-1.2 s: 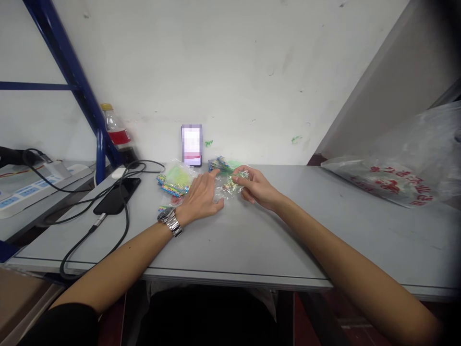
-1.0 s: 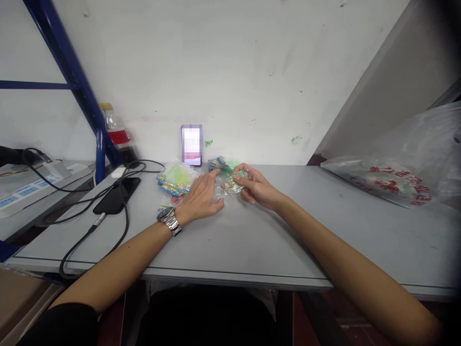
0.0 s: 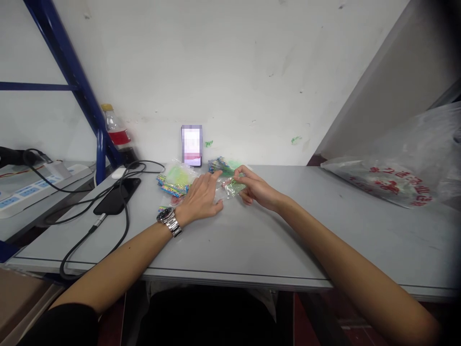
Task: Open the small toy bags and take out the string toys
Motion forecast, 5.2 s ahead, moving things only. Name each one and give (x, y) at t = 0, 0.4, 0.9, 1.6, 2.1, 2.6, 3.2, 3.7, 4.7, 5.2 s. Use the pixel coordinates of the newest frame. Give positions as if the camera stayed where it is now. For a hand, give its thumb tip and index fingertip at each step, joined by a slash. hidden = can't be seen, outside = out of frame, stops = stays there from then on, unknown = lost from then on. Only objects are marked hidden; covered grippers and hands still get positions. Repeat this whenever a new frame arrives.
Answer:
green string toy on clear film: (234, 186) (232, 188) (233, 188) (233, 191) (235, 190) (233, 187) (239, 187) (234, 186) (230, 188) (225, 188)
left hand: (220, 199)/(222, 173) (219, 199)/(223, 173) (223, 202)/(223, 175) (226, 201)/(219, 188) (219, 196)/(221, 190) (228, 198)/(226, 181) (219, 198)/(217, 169) (222, 202)/(225, 169) stops
right hand: (232, 176)/(238, 179) (230, 179)/(236, 181) (231, 179)/(237, 181) (232, 181)/(239, 183) (235, 180)/(242, 181) (233, 175)/(242, 179) (234, 178)/(242, 179) (229, 180)/(237, 179) (227, 187)/(234, 187) (225, 185)/(230, 189)

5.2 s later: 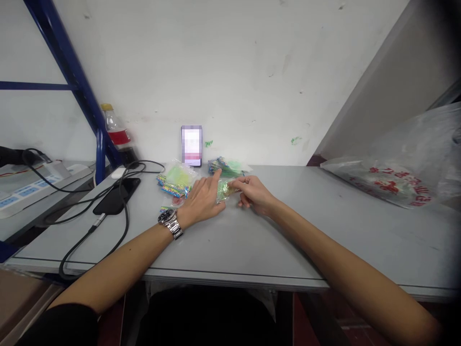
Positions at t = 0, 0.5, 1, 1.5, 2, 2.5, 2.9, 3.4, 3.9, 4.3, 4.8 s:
green string toy on clear film: (225, 188) (221, 192) hidden hidden hidden hidden (221, 190) (226, 204) (224, 196) (223, 194) (220, 197)
clear toy bag with colorful header: (212, 192) (205, 192) (195, 192) (194, 192) (193, 192) (192, 192) (219, 197) (225, 210) (224, 200) (224, 200) (220, 201)
left hand: (222, 200)/(222, 169) (221, 199)/(221, 170) (223, 198)/(226, 171) (226, 198)/(229, 172) (228, 202)/(229, 172) (227, 199)/(226, 170) (231, 192)/(220, 167) (221, 185)/(221, 187) (212, 178)/(212, 179) (210, 179)/(211, 177) (208, 180)/(211, 180)
right hand: (225, 185)/(230, 189) (219, 189)/(225, 190) (216, 192)/(216, 201) (219, 193)/(219, 200) (220, 197)/(218, 205) (221, 196)/(217, 200) (230, 175)/(225, 186) (229, 178)/(228, 185) (232, 181)/(233, 172) (234, 180)/(231, 179) (237, 181)/(230, 183)

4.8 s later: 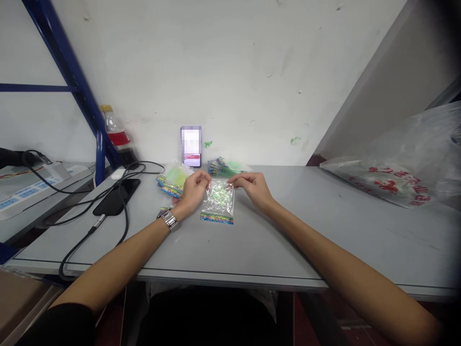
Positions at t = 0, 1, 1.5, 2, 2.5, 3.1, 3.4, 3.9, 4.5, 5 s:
green string toy on clear film: (219, 197) (219, 199) (219, 195) (217, 185) hidden hidden hidden hidden hidden hidden
clear toy bag with colorful header: (218, 202) (217, 202) (217, 199) (216, 189) (182, 179) (175, 177) stops
clear toy bag with colorful header: hidden hidden hidden hidden (228, 168) (228, 168) (231, 168) (231, 176) stops
green string toy on clear film: hidden hidden hidden hidden hidden hidden (234, 166) (231, 179) stops
left hand: (208, 181)/(210, 181) (215, 182)/(211, 183) (207, 181)/(209, 179) (212, 181)/(209, 174) (175, 170)/(174, 168) (193, 183)/(194, 181) (197, 181)/(197, 179) (223, 192)/(223, 184) (223, 190)/(221, 195) (217, 183)/(213, 190)
right hand: (236, 181)/(229, 184) (226, 185)/(233, 188) (228, 182)/(238, 185) (234, 174)/(240, 179) (238, 180)/(233, 173) (239, 178)/(231, 176) (246, 173)/(242, 174) (241, 168)/(252, 166) (239, 170)/(249, 169) (245, 177)/(250, 167)

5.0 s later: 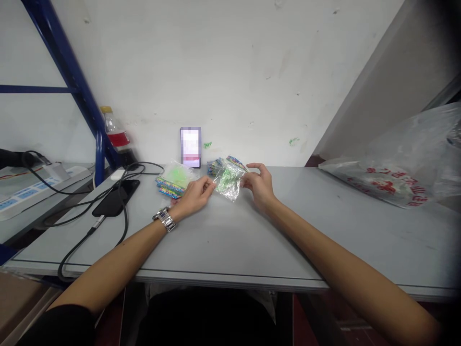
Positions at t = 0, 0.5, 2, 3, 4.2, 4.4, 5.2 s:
clear toy bag with colorful header: (230, 178) (231, 177) (227, 179) (229, 178) (241, 184) (239, 190) (257, 189)
green string toy on clear film: (227, 179) (227, 179) (221, 181) (223, 179) (209, 183) (209, 187) (217, 198)
left hand: (217, 184)/(212, 191) (217, 189)/(214, 194) (207, 183)/(205, 177) (213, 173)/(214, 183) (208, 180)/(208, 184) (212, 189)/(208, 192) (218, 191)/(212, 201)
right hand: (244, 178)/(249, 167) (245, 161)/(238, 170) (231, 181)/(233, 176) (237, 178)/(239, 177) (250, 186)/(251, 180) (248, 185)/(246, 174) (235, 199)/(224, 198)

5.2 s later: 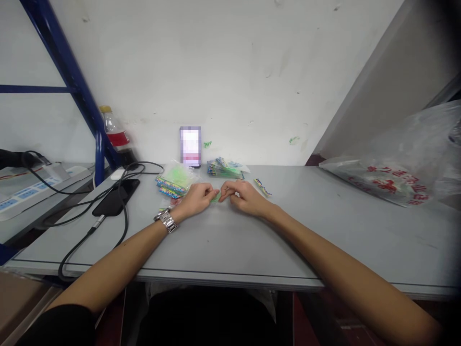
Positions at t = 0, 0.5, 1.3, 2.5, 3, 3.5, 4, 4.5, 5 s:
green string toy on clear film: (217, 197) (215, 197) (219, 197) (217, 194) (226, 182) (235, 173) (231, 174) (223, 182) (215, 188)
left hand: (218, 191)/(212, 200) (215, 185)/(209, 195) (200, 188)/(200, 192) (210, 196)/(213, 200) (210, 196)/(214, 199) (210, 196)/(217, 198) (216, 187)/(219, 184) (221, 189)/(218, 189) (214, 189)/(213, 191)
right hand: (235, 198)/(224, 198) (234, 200)/(224, 206) (237, 197)/(231, 203) (222, 197)/(223, 202) (234, 176)/(234, 180) (245, 162)/(246, 167) (238, 166)/(239, 171) (228, 172)/(230, 176) (224, 190)/(225, 179)

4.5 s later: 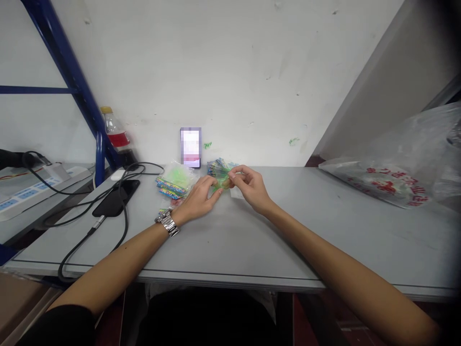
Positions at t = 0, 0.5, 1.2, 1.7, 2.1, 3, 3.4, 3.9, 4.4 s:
green string toy on clear film: (223, 183) (215, 189) (213, 188) (213, 190) (214, 189) (222, 179) (219, 182) (215, 186) (214, 189)
left hand: (221, 190)/(218, 190) (214, 190)/(213, 192) (214, 191)/(211, 195) (214, 191)/(209, 194) (214, 190)/(209, 194) (213, 184)/(211, 191) (210, 182)/(211, 191) (210, 181)/(211, 192) (213, 179)/(214, 194)
right hand: (228, 173)/(230, 178) (224, 191)/(226, 180) (220, 198)/(221, 194) (222, 194)/(221, 197) (231, 182)/(231, 183) (256, 162)/(261, 166) (253, 162)/(255, 166) (247, 179)/(240, 194) (220, 186)/(222, 193)

